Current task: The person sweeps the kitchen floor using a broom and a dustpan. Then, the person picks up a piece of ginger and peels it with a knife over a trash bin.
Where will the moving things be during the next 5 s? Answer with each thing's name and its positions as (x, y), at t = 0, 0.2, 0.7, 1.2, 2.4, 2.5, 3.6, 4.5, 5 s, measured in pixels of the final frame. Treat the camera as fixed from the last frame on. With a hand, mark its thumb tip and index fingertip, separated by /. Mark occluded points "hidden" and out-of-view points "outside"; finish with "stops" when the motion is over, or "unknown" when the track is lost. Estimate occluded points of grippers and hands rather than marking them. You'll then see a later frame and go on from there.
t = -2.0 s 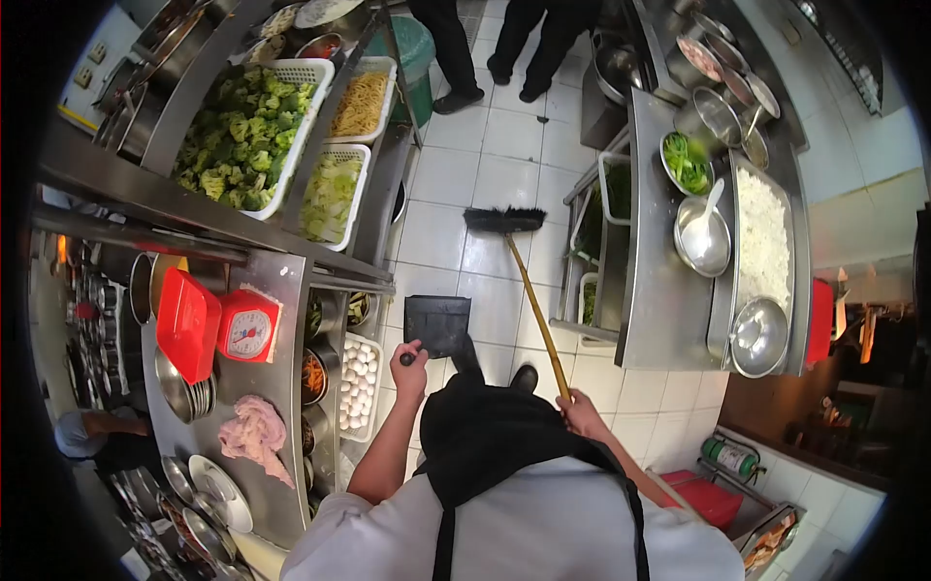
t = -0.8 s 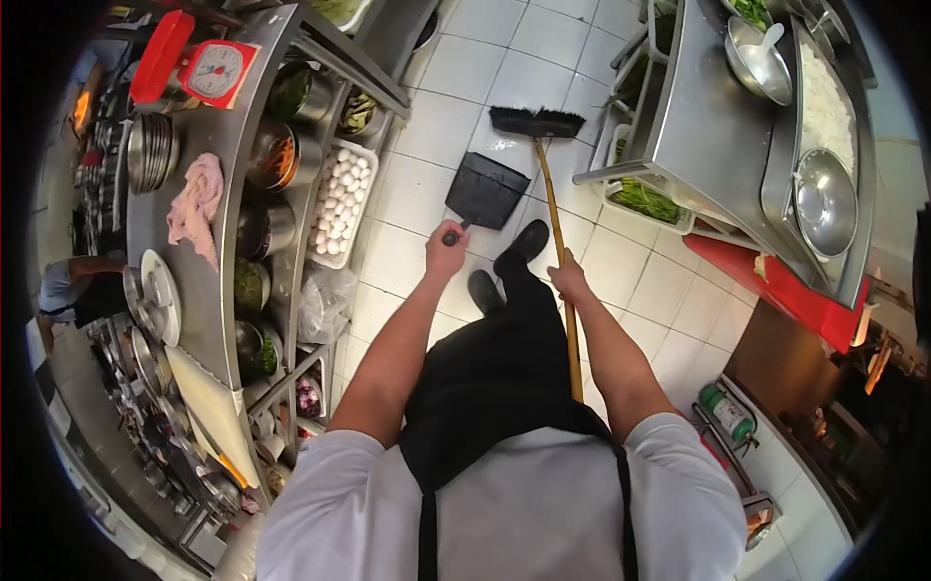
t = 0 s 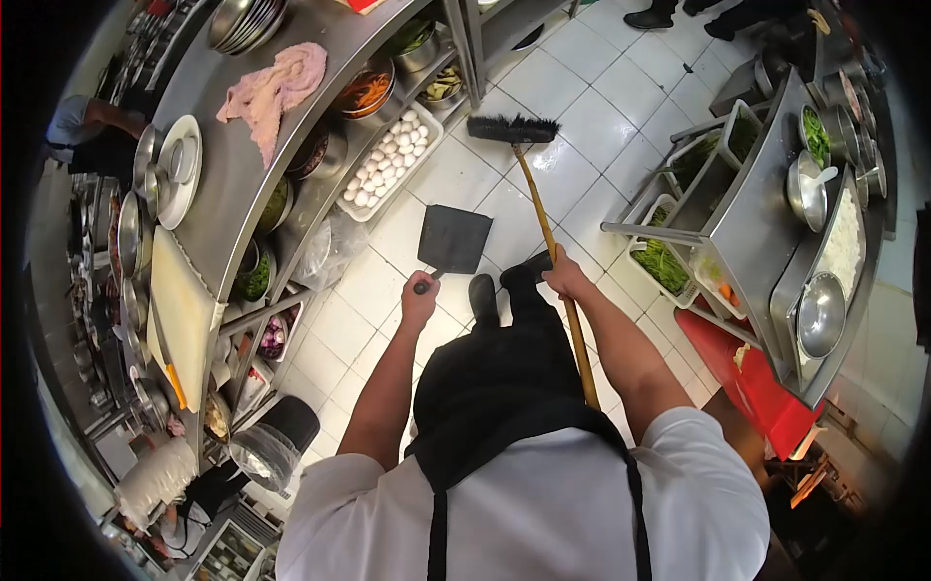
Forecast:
broom with bamboo handle and black bristles: (543, 218) (515, 258) (513, 266) (593, 344) (633, 377) (637, 384) (635, 305) (673, 109) (656, 83)
black long-handled dustpan: (452, 241) (446, 248) (443, 274) (499, 304) (621, 396) (624, 401) (589, 291) (630, 64) (616, 22)
left hand: (437, 282)/(431, 284) (433, 286)/(426, 287) (428, 302)/(421, 303) (481, 325)/(472, 329) (596, 416)/(590, 418) (596, 418)/(590, 421) (556, 345)/(548, 345) (575, 72)/(570, 56) (576, 31)/(573, 18)
right hand: (545, 275)/(558, 245) (537, 319)/(541, 293) (538, 374)/(555, 348) (581, 400)/(591, 389) (630, 442)/(634, 435) (631, 442)/(635, 437) (634, 367)/(640, 371) (683, 159)/(677, 159) (676, 136)/(663, 131)

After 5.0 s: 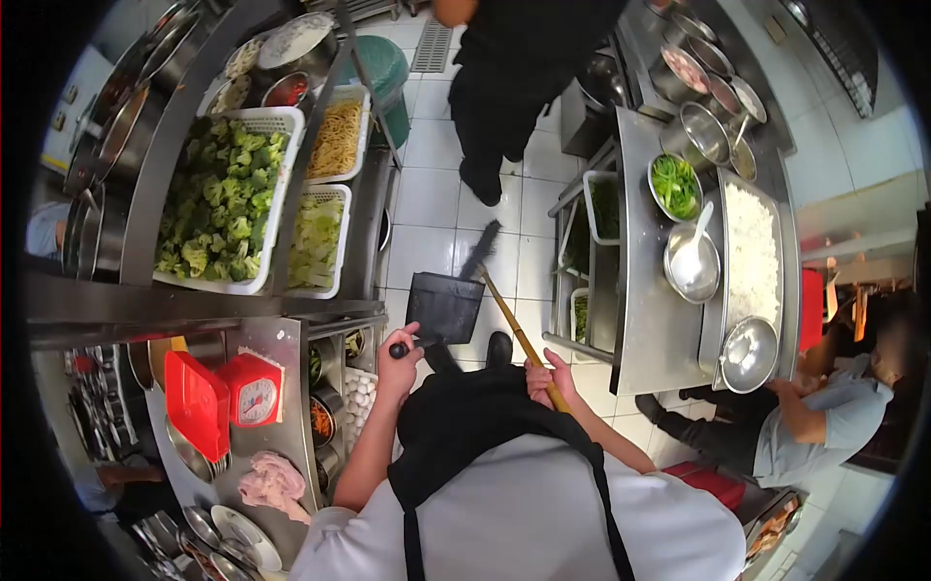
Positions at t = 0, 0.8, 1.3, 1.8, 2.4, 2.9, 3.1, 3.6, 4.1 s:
broom with bamboo handle and black bristles: (506, 311) (523, 297) (543, 245) (557, 196) (543, 101) (567, 17) outside outside outside
black long-handled dustpan: (442, 309) (438, 287) (510, 232) (545, 189) (525, 117) (544, 63) (560, 36) outside outside
left hand: (421, 353)/(412, 350) (446, 315)/(441, 309) (500, 261)/(495, 253) (522, 221)/(518, 213) (505, 138)/(500, 129) (529, 76)/(525, 67) (544, 44)/(540, 37) (531, 4)/outside outside
right hand: (547, 349)/(534, 362) (545, 351)/(530, 360) (567, 302)/(553, 310) (561, 255)/(563, 262) (541, 144)/(541, 147) (562, 26)/(563, 31) outside outside outside

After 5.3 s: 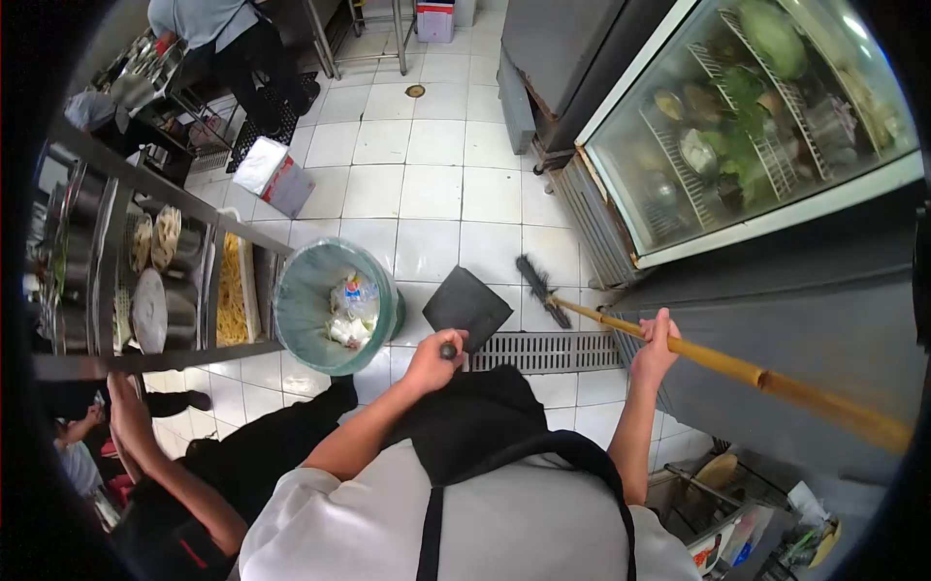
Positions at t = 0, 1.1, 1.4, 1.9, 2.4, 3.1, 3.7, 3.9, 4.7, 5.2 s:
broom with bamboo handle and black bristles: (691, 350) (606, 132) (599, 80) (542, 32) outside outside outside outside outside outside
black long-handled dustpan: (467, 309) (427, 18) outside outside outside outside outside outside outside outside
left hand: (461, 355)/(452, 352) (406, 135)/(397, 134) (385, 95)/(377, 96) (398, 32)/(390, 30) outside outside outside outside outside outside
right hand: (666, 309)/(654, 333) (555, 142)/(560, 152) (549, 92)/(553, 104) (499, 35)/(500, 47) outside outside outside outside outside outside

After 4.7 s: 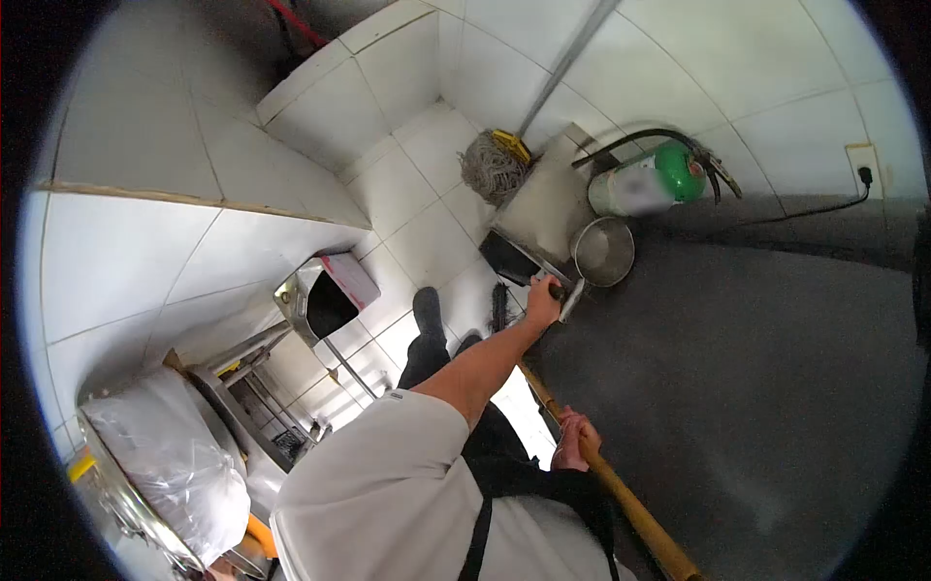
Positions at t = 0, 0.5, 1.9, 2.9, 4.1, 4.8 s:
broom with bamboo handle and black bristles: (589, 453) (637, 374) hidden hidden hidden hidden
black long-handled dustpan: (512, 261) (474, 280) hidden hidden hidden hidden
left hand: (559, 297)/(556, 283) (423, 299)/(412, 285) (342, 264)/(333, 268) (472, 480)/(477, 478) (611, 519)/(614, 513) (650, 528)/(651, 524)
right hand: (569, 419)/(564, 427) (586, 336)/(572, 364) (389, 95)/(387, 87) (387, 445)/(391, 430) (508, 555)/(501, 550) (580, 580)/(576, 577)

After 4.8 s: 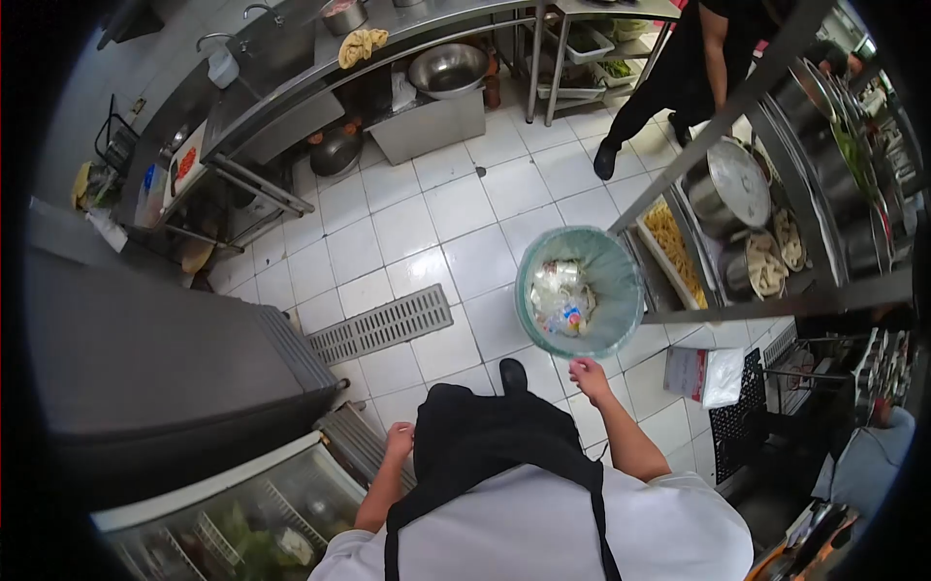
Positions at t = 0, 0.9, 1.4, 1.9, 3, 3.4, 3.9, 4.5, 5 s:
left hand: (415, 426)/(412, 425) (396, 183)/(396, 182) (419, 145)/(416, 149) (550, 81)/(547, 84) (706, 77)/(705, 79) (703, 54)/(699, 55) (690, 42)/(686, 43) (701, 13)/(699, 13) (712, 14)/(710, 15)
right hand: (572, 366)/(572, 365) (513, 314)/(513, 329) (550, 122)/(552, 144) (603, 173)/(588, 185) (714, 124)/(712, 130) (739, 122)/(736, 124) (768, 76)/(768, 79) (745, 75)/(746, 78) (744, 61)/(745, 65)

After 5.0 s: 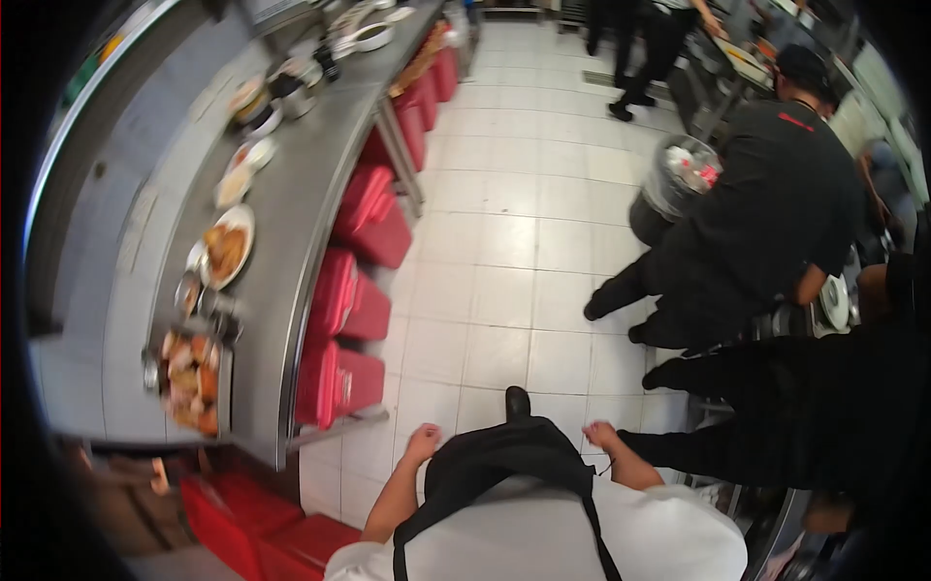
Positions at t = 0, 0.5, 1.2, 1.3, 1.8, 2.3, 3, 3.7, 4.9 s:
left hand: (438, 434)/(436, 430) (394, 350)/(395, 353) (444, 201)/(443, 202) (450, 197)/(449, 201) (497, 142)/(495, 144) (547, 105)/(546, 107) (588, 99)/(586, 101) (641, 84)/(637, 86) (660, 95)/(658, 89)
right hand: (581, 427)/(589, 433) (554, 309)/(558, 318) (558, 309)/(555, 319) (578, 263)/(575, 269) (567, 242)/(562, 245) (641, 116)/(638, 119) (708, 93)/(705, 94) (735, 107)/(729, 107) (727, 232)/(725, 238)

